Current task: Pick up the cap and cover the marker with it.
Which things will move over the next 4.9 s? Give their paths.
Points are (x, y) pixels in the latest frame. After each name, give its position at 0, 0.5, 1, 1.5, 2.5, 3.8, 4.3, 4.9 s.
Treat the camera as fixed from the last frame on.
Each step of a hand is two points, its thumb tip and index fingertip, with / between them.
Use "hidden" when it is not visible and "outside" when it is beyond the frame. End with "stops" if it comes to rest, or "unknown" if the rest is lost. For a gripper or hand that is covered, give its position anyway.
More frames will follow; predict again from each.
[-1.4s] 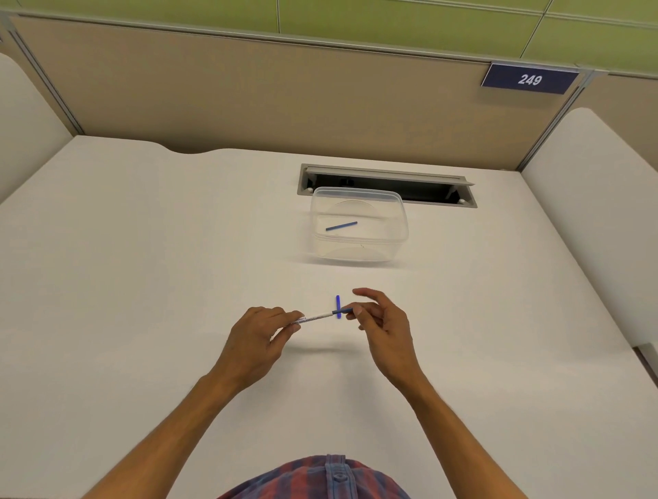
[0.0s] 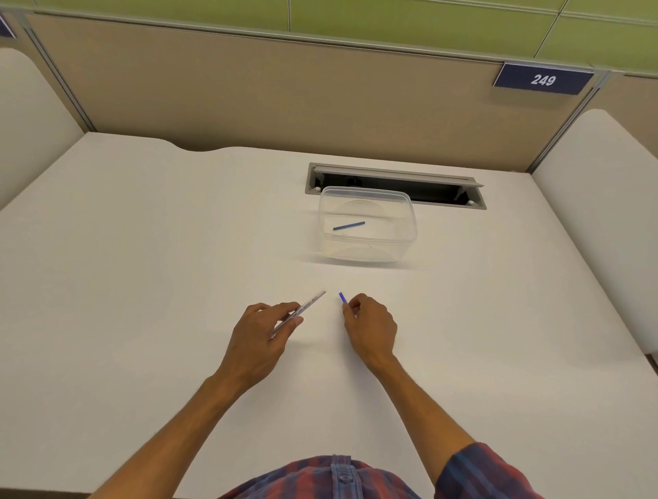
white marker with blue tip: (296, 313) (298, 314) (297, 314) (301, 318) (309, 316) (311, 313) (308, 310) (311, 306)
blue marker end cap: (343, 299) (344, 295) (341, 300) (346, 306) hidden (351, 312) hidden hidden
left hand: (298, 317)/(298, 307) (295, 318)/(300, 312) (295, 317)/(300, 312) (298, 318)/(305, 314) (305, 317)/(312, 312) (307, 314)/(311, 311) (304, 311)/(308, 309) (308, 307)/(312, 304)
right hand: (350, 303)/(351, 309) (357, 299)/(352, 296) (357, 301)/(350, 298) (358, 306)/(349, 304) (349, 306)/(349, 314) (353, 298)/(359, 336) (350, 307)/(348, 312) (355, 301)/(354, 316)

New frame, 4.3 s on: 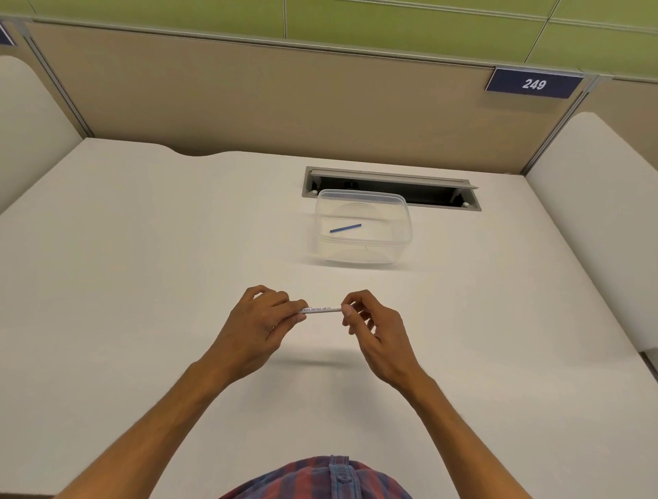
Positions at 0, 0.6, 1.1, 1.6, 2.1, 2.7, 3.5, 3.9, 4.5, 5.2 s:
white marker with blue tip: (304, 311) (308, 307) (310, 307) (310, 301) (313, 300) (315, 302) (309, 299) (309, 290) stops
left hand: (300, 312)/(305, 310) (304, 307)/(308, 305) (306, 306)/(309, 302) (310, 303)/(311, 309) (308, 300)/(307, 299) (316, 304)/(309, 312) (312, 301)/(308, 309) (312, 292)/(299, 289) (314, 294)/(307, 306) (313, 293)/(296, 302)
right hand: (346, 306)/(344, 312) (351, 301)/(350, 316) (351, 296)/(353, 325) (354, 297)/(353, 310) (354, 290)/(357, 330) (357, 301)/(355, 308) (354, 297)/(352, 305) (352, 278)/(364, 314) (356, 286)/(351, 292) (352, 279)/(356, 310)

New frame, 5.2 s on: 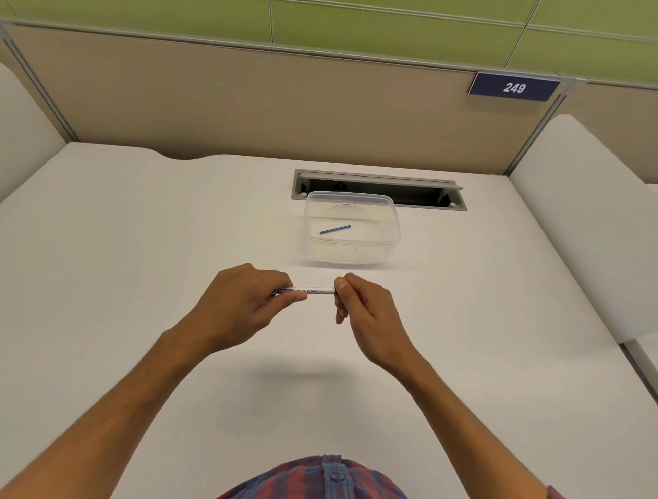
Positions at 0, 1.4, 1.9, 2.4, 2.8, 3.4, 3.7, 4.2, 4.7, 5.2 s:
white marker with blue tip: (298, 291) (300, 288) (303, 288) (305, 290) (304, 286) (302, 287) (301, 289) (306, 291) (312, 282) (335, 293)
left hand: (301, 293)/(285, 303) (306, 291)/(285, 305) (309, 291)/(283, 300) (312, 293)/(289, 308) (308, 291)/(280, 298) (309, 293)/(284, 307) (304, 289)/(274, 297) (312, 293)/(286, 305) (319, 285)/(292, 292) (328, 302)/(340, 301)
right hand: (340, 279)/(345, 309) (348, 276)/(352, 295) (347, 274)/(355, 306) (353, 278)/(358, 298) (348, 275)/(357, 309) (349, 274)/(357, 300) (344, 275)/(357, 306) (352, 278)/(365, 304) (354, 269)/(355, 300) (368, 262)/(356, 260)

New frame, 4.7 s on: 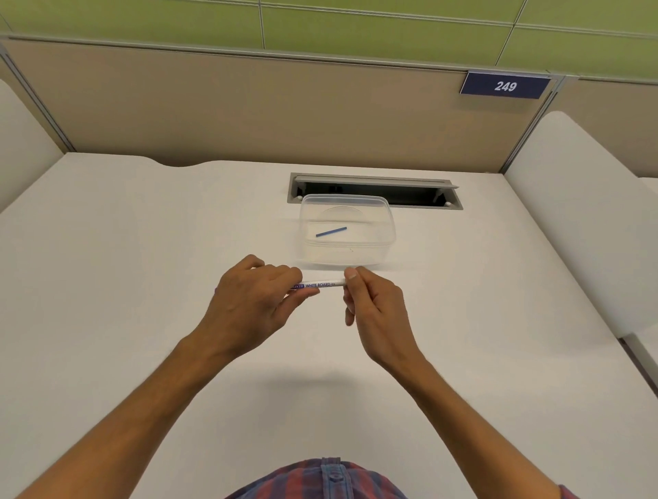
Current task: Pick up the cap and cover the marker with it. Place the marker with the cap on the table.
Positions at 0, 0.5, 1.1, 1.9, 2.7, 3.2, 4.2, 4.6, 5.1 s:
white marker with blue tip: (305, 285) (329, 295) (343, 317) (351, 302) hidden hidden (350, 310) (344, 332) (344, 335)
blue marker end cap: hidden (361, 257) (357, 282) hidden hidden hidden (374, 324) hidden hidden
left hand: (312, 287)/(286, 295) (322, 305)/(334, 303) (343, 336)/(335, 321) (291, 342)/(276, 309) stops
right hand: (346, 271)/(348, 301) (361, 263)/(348, 262) (353, 268)/(360, 299) (352, 290)/(354, 300) (342, 286)/(346, 298) (344, 288)/(347, 300) (361, 320)/(360, 317) (352, 346)/(358, 353) (342, 338)/(351, 341)

